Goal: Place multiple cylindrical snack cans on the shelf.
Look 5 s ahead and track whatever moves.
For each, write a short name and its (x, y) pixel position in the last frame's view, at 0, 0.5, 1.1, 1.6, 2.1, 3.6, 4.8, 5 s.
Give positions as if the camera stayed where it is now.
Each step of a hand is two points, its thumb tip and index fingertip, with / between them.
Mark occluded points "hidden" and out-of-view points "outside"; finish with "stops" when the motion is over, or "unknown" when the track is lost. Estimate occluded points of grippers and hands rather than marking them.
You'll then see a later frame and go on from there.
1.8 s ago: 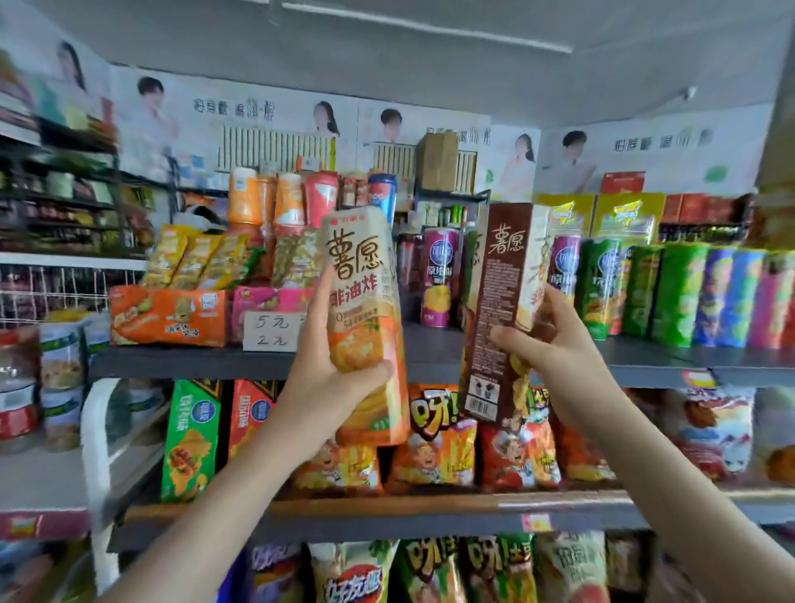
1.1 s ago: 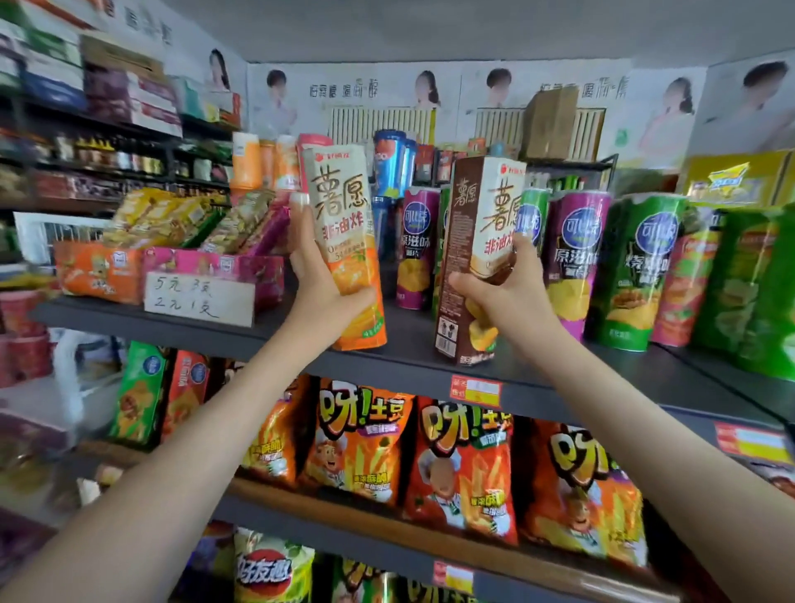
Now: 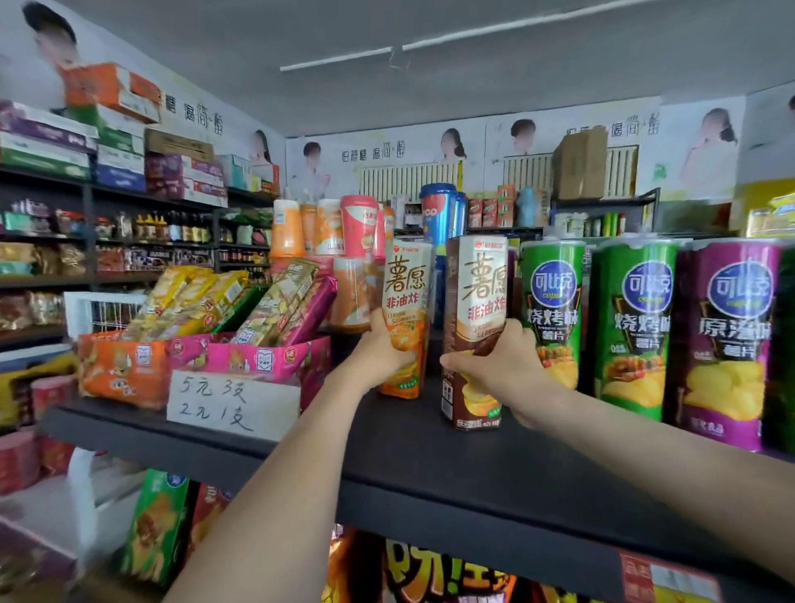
orange and white chip box: (405, 318) (390, 314) (378, 315) (369, 309) (353, 325) (353, 325) hidden hidden
brown and white chip box: (475, 331) (472, 329) (466, 330) (448, 327) (376, 323) (351, 333) hidden hidden
left hand: (419, 353)/(390, 305) (400, 344)/(365, 305) (391, 355)/(349, 322) (384, 347)/(341, 288) (308, 335)/(311, 310) (268, 415)/(273, 384) unknown
right hand: (439, 360)/(488, 329) (436, 355)/(486, 324) (436, 367)/(477, 334) (420, 370)/(459, 334) (356, 371)/(381, 337) (346, 391)/(356, 365) unknown

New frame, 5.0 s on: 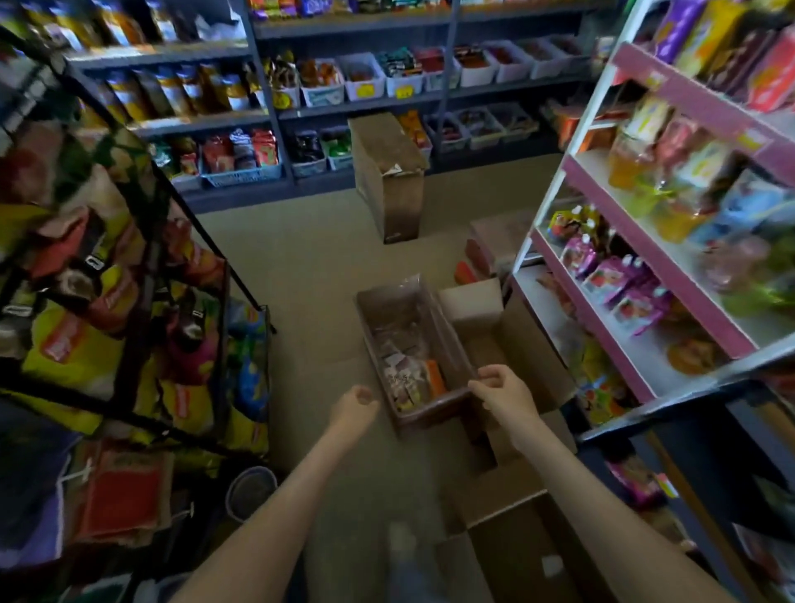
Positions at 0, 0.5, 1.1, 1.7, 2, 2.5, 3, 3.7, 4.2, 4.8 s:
brown and white chip box: (397, 385) (397, 385) (397, 389) (411, 323) (398, 309) (388, 321) (387, 319) (477, 187) (724, 148) hidden
yellow and white chip box: (415, 380) (415, 380) (415, 380) (415, 380) (415, 380) (410, 382) (412, 379) (508, 210) (747, 232) outside
left hand: (376, 402)/(373, 396) (398, 355)/(399, 347) (413, 389)/(389, 376) (421, 326)/(407, 303) (401, 312)/(393, 297) (394, 319)/(393, 303) (394, 316)/(389, 301) (474, 185)/(473, 170) (723, 159)/(757, 101) unknown
right hand: (467, 381)/(474, 374) (439, 340)/(441, 337) (425, 373)/(428, 373) (412, 320)/(415, 319) (405, 303)/(402, 306) (406, 382)/(410, 365) (403, 384)/(418, 368) (513, 216)/(512, 213) (739, 209)/(779, 210) unknown

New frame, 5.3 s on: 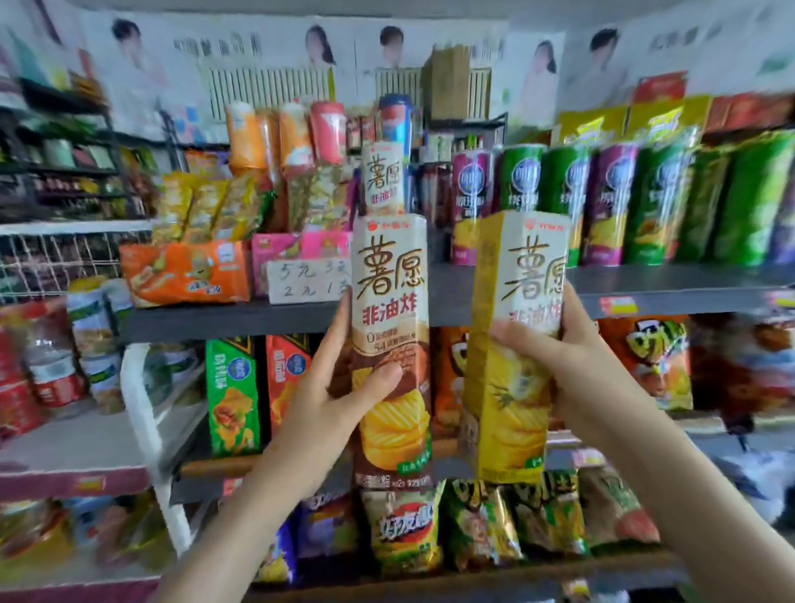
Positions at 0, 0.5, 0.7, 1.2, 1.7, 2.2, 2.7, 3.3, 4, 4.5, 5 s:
brown and white chip box: (391, 351) (434, 194) (433, 176) (409, 132) (333, 121) (340, 129) (368, 125) (475, 163) (432, 214) (420, 215) (421, 215)
yellow and white chip box: (515, 348) (544, 200) (516, 207) (482, 211) (438, 214) (385, 218) (386, 216) (419, 206) (398, 215) (392, 216) (390, 218)
left hand: (398, 374)/(353, 288) (446, 218)/(389, 157) (449, 196)/(383, 139) (421, 159)/(370, 90) (345, 150)/(297, 84) (356, 158)/(299, 95) (381, 156)/(328, 91) (491, 172)/(449, 116) (416, 200)/(379, 128) (415, 204)/(377, 135) (416, 208)/(373, 134)
right hand: (494, 329)/(506, 277) (524, 187)/(522, 168) (495, 202)/(500, 177) (470, 237)/(461, 220) (426, 238)/(429, 219) (378, 240)/(384, 219) (386, 237)/(390, 213) (478, 178)/(453, 161) (426, 223)/(431, 208) (417, 223)/(420, 208) (416, 223)/(419, 209)

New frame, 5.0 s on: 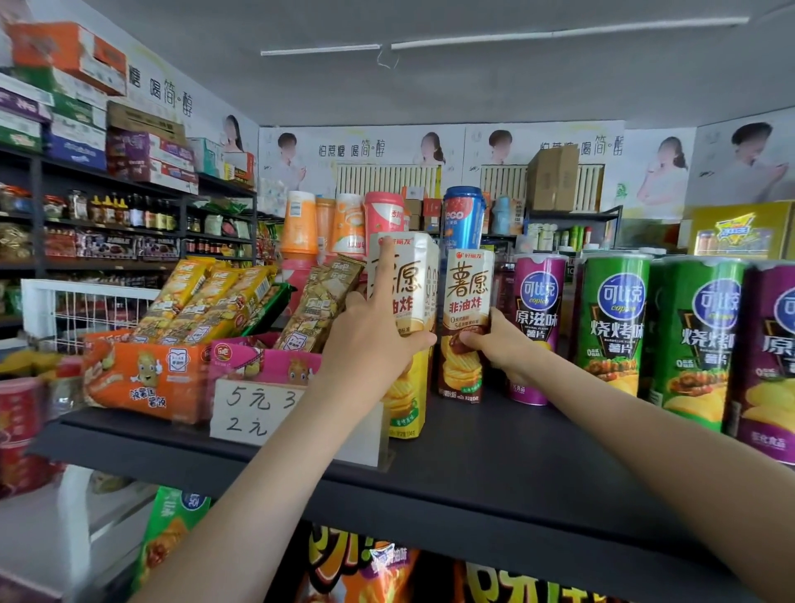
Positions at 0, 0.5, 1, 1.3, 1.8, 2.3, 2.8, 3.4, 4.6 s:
left hand: (437, 328)/(383, 231) (441, 328)/(386, 235) (445, 507)/(416, 432) outside unknown
right hand: (458, 335)/(469, 316) (457, 344)/(470, 324) (510, 436)/(499, 414) outside unknown

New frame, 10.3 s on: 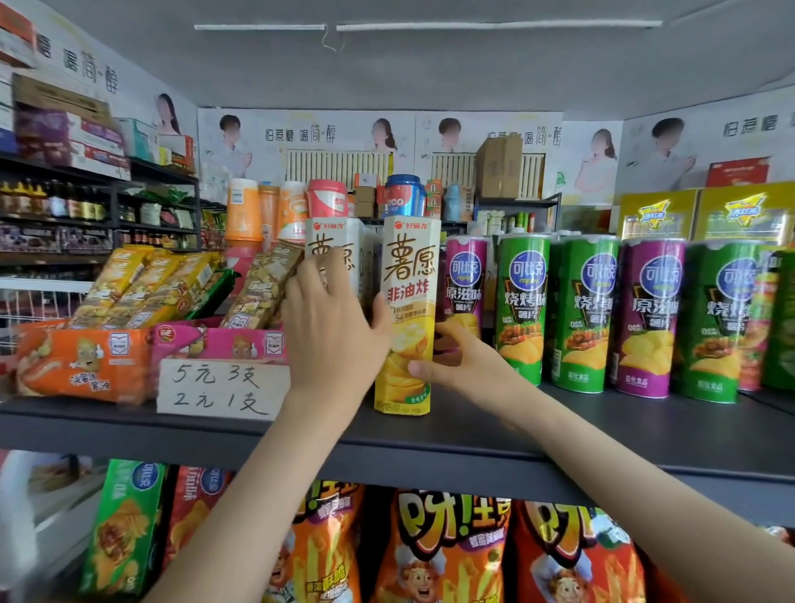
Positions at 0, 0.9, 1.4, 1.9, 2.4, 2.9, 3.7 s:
yellow and white chip box: (407, 316) (425, 322) (421, 312) (415, 317) stops
purple chip can: (462, 298) (462, 298) (466, 300) (467, 303) (453, 308) (481, 310) (470, 310)
left hand: (378, 288)/(332, 249) (512, 229)/(510, 163) (454, 271)/(454, 204) (439, 282)/(445, 198) (436, 285)/(439, 198) (439, 285)/(440, 196) (440, 294)/(436, 199)
right hand: (406, 362)/(421, 327) (514, 236)/(511, 180) (442, 253)/(451, 228) (452, 263)/(451, 245) (431, 251)/(446, 232) (454, 246)/(462, 230) (461, 272)/(455, 222)

